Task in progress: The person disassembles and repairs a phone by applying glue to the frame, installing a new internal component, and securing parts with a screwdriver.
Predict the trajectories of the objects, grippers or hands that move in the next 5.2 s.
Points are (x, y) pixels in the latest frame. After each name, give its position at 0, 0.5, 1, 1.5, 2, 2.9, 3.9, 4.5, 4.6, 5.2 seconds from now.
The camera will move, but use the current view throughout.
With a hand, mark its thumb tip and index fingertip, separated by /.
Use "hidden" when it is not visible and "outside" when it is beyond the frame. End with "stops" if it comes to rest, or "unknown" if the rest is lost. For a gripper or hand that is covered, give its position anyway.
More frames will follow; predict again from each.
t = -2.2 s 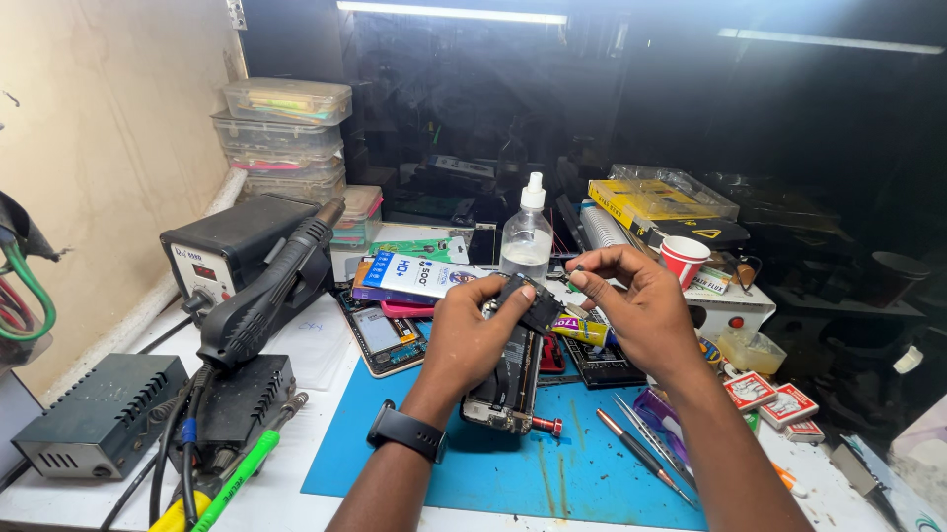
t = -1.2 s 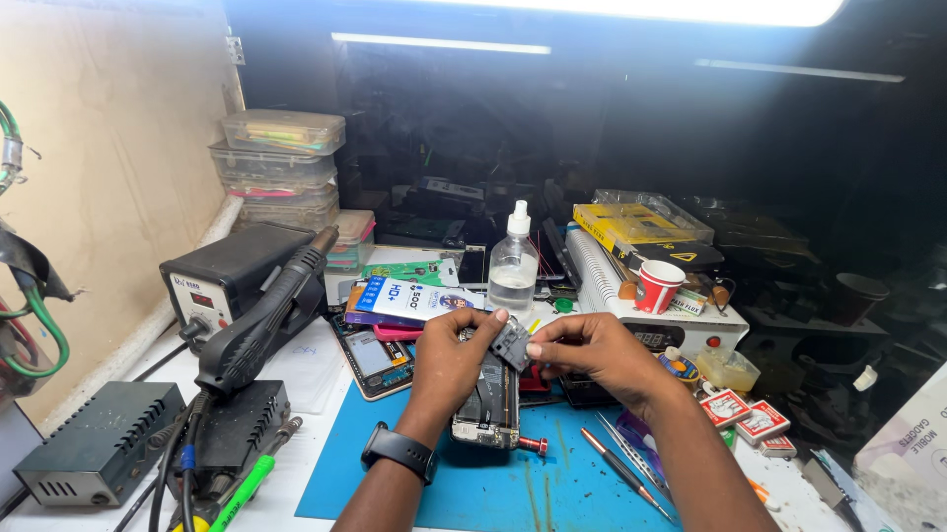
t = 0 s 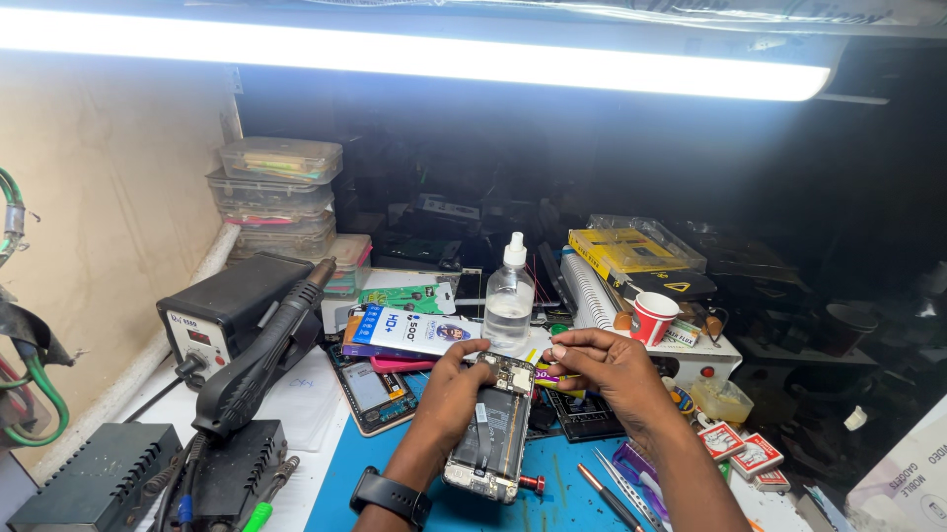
tiny phone component: (545, 355) (538, 355) (517, 360) (511, 362) (510, 361) (510, 360) (514, 357) (515, 357) (514, 360) hidden
left hand: (491, 371)/(491, 346) (494, 375)/(503, 358) (496, 374)/(499, 353) (501, 374)/(506, 353) (504, 359)/(508, 354) (505, 357)/(509, 354) (507, 358)/(509, 352) (507, 356)/(512, 356) (507, 358)/(513, 356) (497, 351)/(502, 348)
right hand: (560, 352)/(554, 340) (551, 356)/(545, 344) (527, 366)/(520, 356) (526, 370)/(518, 358) (524, 370)/(517, 360) (523, 369)/(520, 358) (522, 361)/(527, 363) (520, 360)/(525, 362) (520, 361)/(525, 361) (518, 367)/(515, 351)

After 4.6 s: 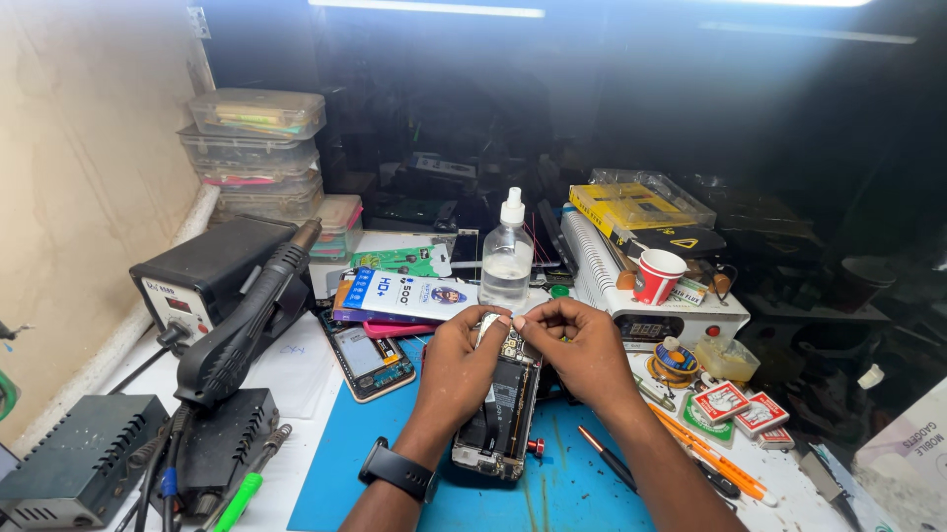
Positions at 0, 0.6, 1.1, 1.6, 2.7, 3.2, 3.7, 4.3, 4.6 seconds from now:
opened phone with exposed battery: (497, 400) (495, 390) (482, 374) (505, 367) (509, 371) stops
left hand: (506, 320)/(512, 318) (495, 313)/(500, 311) (466, 299)/(473, 295) (464, 298)/(481, 302) (470, 305)/(481, 308) (473, 302)/(487, 308) stops
right hand: (520, 323)/(525, 324) (517, 330)/(514, 313) (496, 360)/(498, 311) (512, 350)/(511, 305) stops

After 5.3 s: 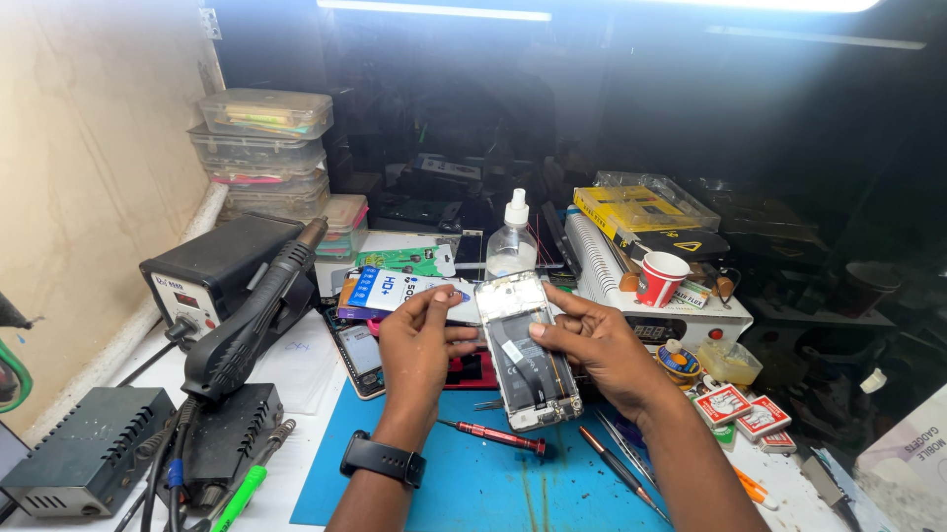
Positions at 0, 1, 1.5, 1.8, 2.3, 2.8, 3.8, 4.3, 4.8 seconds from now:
opened phone with exposed battery: (527, 352) (441, 379) (395, 462) (412, 486) (405, 482) (412, 468) (433, 474) (438, 485) (440, 488)
black plastic motherboard cover: hidden hidden (530, 387) (530, 387) (530, 387) (530, 387) (541, 332) (420, 402) (416, 415)
red precision screwdriver: (494, 434) (494, 434) (502, 490) (552, 447) (501, 453) (505, 418) stops
left hand: (445, 289)/(448, 285) (367, 333)/(452, 322) (288, 418)/(383, 387) (314, 441)/(401, 403) (307, 441)/(396, 394) (316, 426)/(400, 382) (340, 413)/(438, 391) (338, 414)/(452, 403) (341, 413)/(459, 395)
right hand: (533, 333)/(537, 285) (499, 362)/(506, 335) (514, 497)/(531, 470) (572, 451)/(579, 438) (527, 465)/(538, 447) (595, 378)/(598, 370) (547, 349)/(538, 298) (439, 375)/(443, 367) (423, 398)/(435, 384)

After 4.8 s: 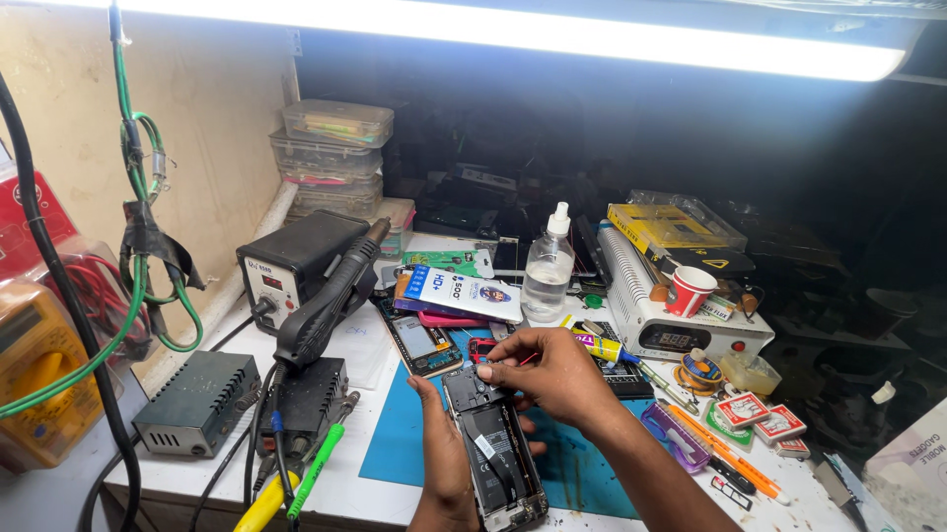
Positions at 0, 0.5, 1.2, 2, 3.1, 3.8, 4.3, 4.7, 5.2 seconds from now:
black plastic motherboard cover: (472, 389) (480, 392) (480, 392) (479, 394) (474, 390) (585, 437) (585, 437) (585, 437) hidden
red precision screwdriver: (544, 400) (544, 400) (544, 400) (544, 400) (544, 400) (544, 400) (544, 403) (595, 322) (510, 334)
left hand: (413, 380)/(509, 375) (464, 375)/(518, 399) (464, 379)/(521, 404) (463, 382)/(514, 396) (424, 377)/(507, 388) (458, 382)/(510, 381) (462, 386)/(517, 381) (461, 383)/(514, 379) (463, 382)/(510, 387)
right hand: (481, 373)/(488, 364) (484, 378)/(497, 364) (497, 375)/(497, 376) (497, 394)/(493, 374) (486, 400)/(507, 369) (606, 408)/(603, 398) (565, 412)/(575, 400) (583, 323)/(580, 323) (513, 321)/(532, 295)

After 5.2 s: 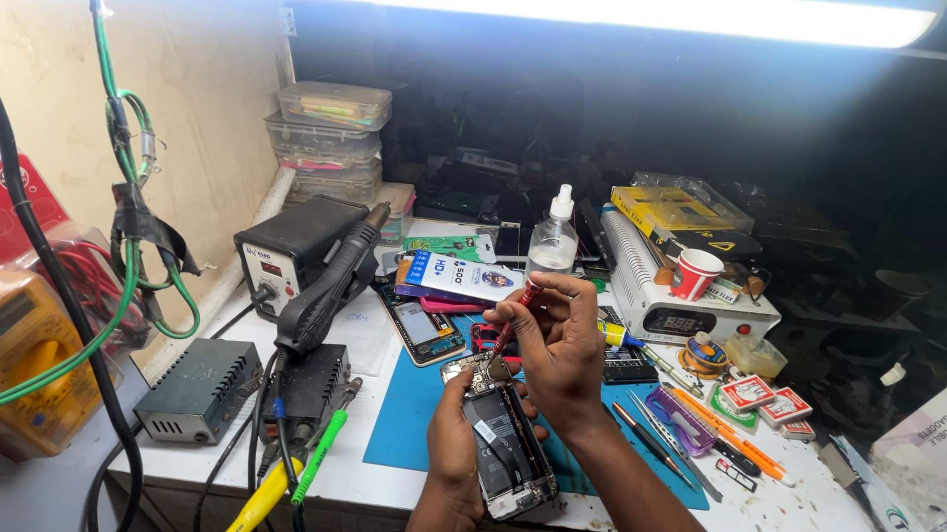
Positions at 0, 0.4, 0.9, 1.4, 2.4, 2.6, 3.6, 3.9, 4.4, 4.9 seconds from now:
red precision screwdriver: (512, 321) (511, 322) (503, 327) (493, 330) (495, 327) (497, 328) (487, 366) (482, 359) (610, 369) (609, 374)
right hand: (515, 307)/(535, 280) (513, 310)/(531, 283) (504, 314)/(520, 289) (484, 339)/(500, 294) (501, 315)/(500, 289) (501, 317)/(501, 292) (497, 384)/(498, 366) (498, 380)/(500, 354) (594, 389)/(599, 372) (595, 412)/(598, 388)

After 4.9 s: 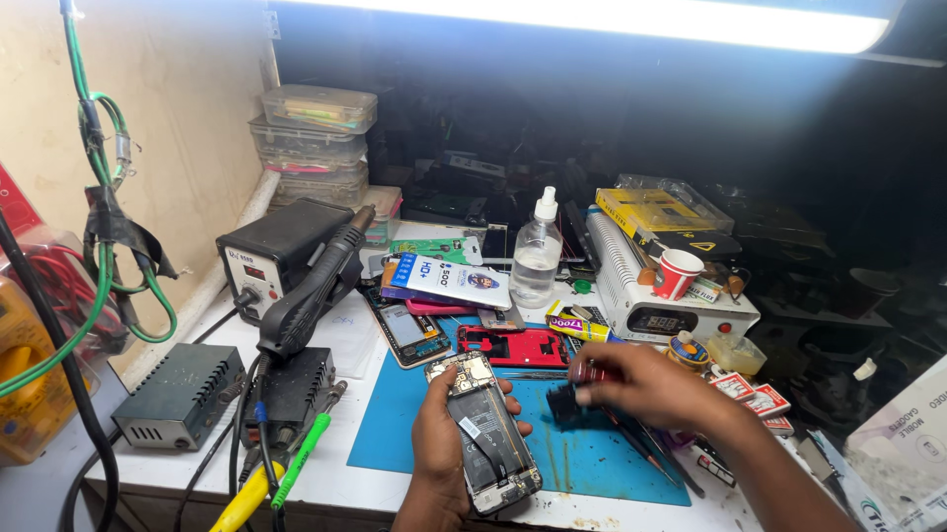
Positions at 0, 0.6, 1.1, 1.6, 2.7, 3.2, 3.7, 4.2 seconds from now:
black plastic motherboard cover: (571, 403) (459, 373) (461, 376) (465, 375) (467, 380) (446, 375) (446, 377) (454, 376)
red precision screwdriver: (592, 372) (501, 340) (506, 327) (512, 333) (518, 351) (511, 387) (539, 415) (539, 415)
left hand: (447, 368)/(505, 383) (393, 367)/(494, 370) (439, 360)/(500, 376) (448, 362)/(506, 385) (451, 368)/(503, 377) (429, 366)/(487, 364) (426, 367)/(487, 363) (433, 367)/(493, 366)
right hand: (579, 409)/(582, 386) (466, 363)/(476, 357) (467, 365)/(490, 351) (472, 364)/(495, 357) (491, 373)/(493, 370) (521, 383)/(519, 371) (600, 325)/(598, 320) (657, 395)/(665, 391)

